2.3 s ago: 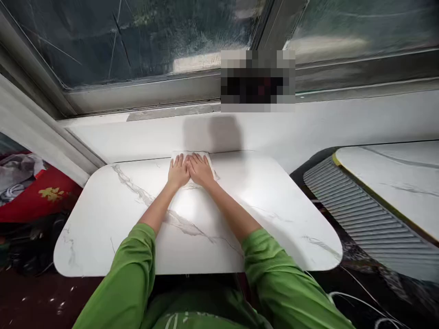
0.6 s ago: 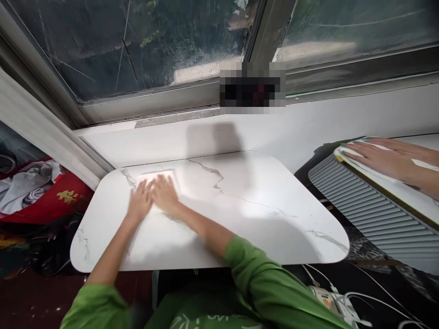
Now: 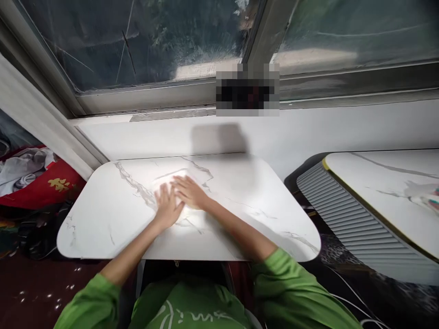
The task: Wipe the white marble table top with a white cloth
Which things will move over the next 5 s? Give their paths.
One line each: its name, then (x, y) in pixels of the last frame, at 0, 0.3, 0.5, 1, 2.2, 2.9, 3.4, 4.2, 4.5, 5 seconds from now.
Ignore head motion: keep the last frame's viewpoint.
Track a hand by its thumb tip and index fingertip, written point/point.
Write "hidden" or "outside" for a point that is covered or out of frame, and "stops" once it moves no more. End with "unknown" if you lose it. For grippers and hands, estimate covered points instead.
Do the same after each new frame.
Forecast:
folded white cloth: (176, 197) (278, 215) (288, 219) (223, 172) (202, 182) (212, 200) (246, 209) (236, 186) (252, 223) (255, 177)
left hand: (183, 199)/(173, 183) (283, 223)/(276, 199) (292, 237)/(290, 213) (221, 170)/(223, 164) (200, 179)/(202, 168) (213, 196)/(214, 182) (245, 208)/(247, 192) (237, 185)/(238, 173) (254, 226)/(254, 205) (254, 174)/(256, 164)
right hand: (176, 192)/(170, 183) (275, 209)/(273, 193) (288, 221)/(292, 206) (224, 168)/(224, 160) (202, 176)/(201, 166) (214, 193)/(211, 179) (245, 204)/(244, 189) (238, 183)/(236, 172) (255, 222)/(250, 202) (256, 172)/(254, 163)

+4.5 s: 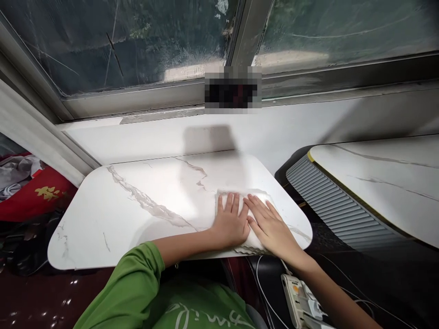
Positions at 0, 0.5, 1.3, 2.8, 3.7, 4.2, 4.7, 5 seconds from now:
folded white cloth: (246, 219) (246, 174) (215, 221) (173, 203) (166, 196) (145, 211) (142, 172) (149, 178)
left hand: (248, 222)/(246, 201) (245, 171)/(246, 162) (217, 223)/(218, 204) (172, 201)/(174, 189) (162, 195)/(165, 184) (141, 212)/(143, 197) (139, 170)/(141, 163) (147, 177)/(148, 169)
right hand: (248, 218)/(243, 198) (247, 169)/(244, 160) (217, 218)/(215, 199) (175, 199)/(172, 186) (166, 193)/(165, 182) (144, 206)/(136, 196) (146, 165)/(140, 161) (151, 175)/(145, 169)

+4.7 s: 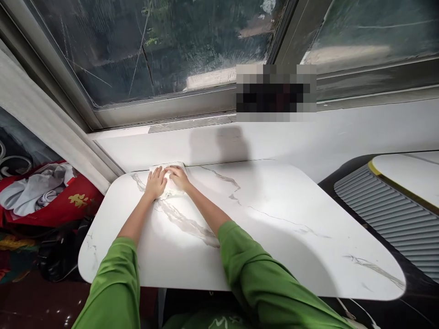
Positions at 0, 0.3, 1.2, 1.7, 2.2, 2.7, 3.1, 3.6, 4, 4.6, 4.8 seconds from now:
folded white cloth: (167, 180) (176, 188) (226, 184) (231, 216) (240, 241) (265, 193) (319, 250) (323, 218) (248, 188) (222, 248) (205, 207)
left hand: (164, 178)/(166, 171) (173, 186)/(173, 177) (226, 181)/(226, 170) (233, 219)/(231, 201) (248, 242)/(243, 218) (270, 189)/(263, 176) (334, 253)/(315, 222) (326, 218)/(319, 198) (252, 188)/(249, 176) (225, 256)/(224, 228) (204, 203)/(204, 191)
right hand: (172, 173)/(165, 169) (178, 185)/(171, 177) (229, 177)/(225, 168) (237, 214)/(230, 199) (248, 235)/(237, 215) (270, 185)/(260, 175) (329, 244)/(309, 220) (326, 211)/(312, 195) (253, 184)/(247, 173) (225, 244)/(216, 221) (208, 203)/(203, 189)

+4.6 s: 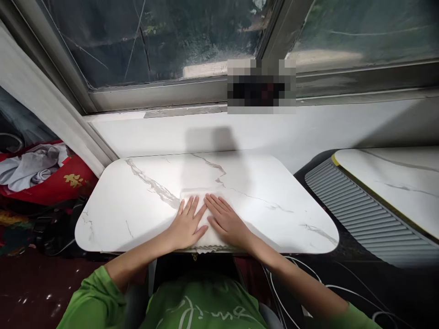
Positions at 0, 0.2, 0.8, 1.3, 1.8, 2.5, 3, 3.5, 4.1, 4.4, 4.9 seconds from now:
folded white cloth: (205, 219) (193, 188) (182, 185) (153, 209) (151, 173) (204, 215) (210, 173) (268, 218) (272, 179) (260, 202) (218, 195)
left hand: (208, 225)/(208, 204) (192, 184)/(193, 175) (181, 182)/(183, 173) (149, 207)/(151, 195) (148, 169)/(150, 163) (210, 213)/(206, 197) (210, 170)/(211, 163) (274, 217)/(267, 200) (273, 178)/(269, 170) (263, 204)/(261, 189) (220, 192)/(221, 179)
right hand: (208, 216)/(201, 198) (196, 184)/(192, 173) (185, 181)/(183, 171) (151, 207)/(150, 192) (152, 170)/(151, 162) (211, 213)/(203, 197) (214, 171)/(211, 163) (273, 205)/(263, 195) (276, 172)/(271, 164) (264, 196)/(259, 186) (223, 189)/(219, 177)

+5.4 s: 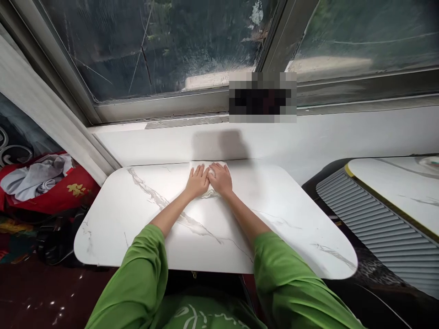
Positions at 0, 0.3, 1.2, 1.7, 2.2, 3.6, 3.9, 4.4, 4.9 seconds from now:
folded white cloth: (208, 179) (184, 199) (170, 185) (218, 226) (231, 186) (252, 220) (234, 227) (212, 181) (196, 227)
left hand: (207, 177)/(207, 168) (182, 201)/(184, 188) (168, 184)/(171, 175) (225, 224)/(222, 205) (232, 183)/(232, 172) (255, 223)/(254, 203) (237, 227)/(236, 207) (210, 176)/(212, 167) (193, 223)/(197, 207)
right hand: (210, 173)/(207, 166) (185, 195)/(183, 185) (172, 183)/(170, 172) (225, 218)/(212, 203) (235, 182)/(232, 171) (254, 214)/(250, 201) (239, 219)/(232, 205) (216, 174)/(212, 166) (197, 224)/(195, 205)

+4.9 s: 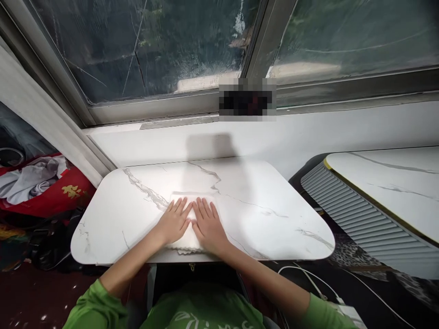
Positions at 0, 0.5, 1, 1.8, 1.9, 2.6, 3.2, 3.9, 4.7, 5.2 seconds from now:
folded white cloth: (192, 221) (171, 186) (178, 197) (206, 182) (206, 179) (269, 204) (236, 181) (203, 196) (154, 211) (138, 194)
left hand: (190, 218)/(192, 203) (169, 180)/(170, 171) (177, 189)/(176, 180) (203, 178)/(203, 168) (204, 175)/(203, 166) (269, 201)/(261, 185) (237, 179)/(235, 168) (199, 187)/(204, 179) (150, 209)/(153, 196) (136, 190)/(138, 182)
right hand: (193, 219)/(191, 200) (173, 183)/(170, 173) (181, 191)/(178, 182) (207, 177)/(204, 169) (208, 174)/(204, 167) (269, 199)/(262, 186) (240, 177)/(236, 168) (207, 189)/(205, 179) (152, 208)/(153, 194) (137, 192)/(139, 180)

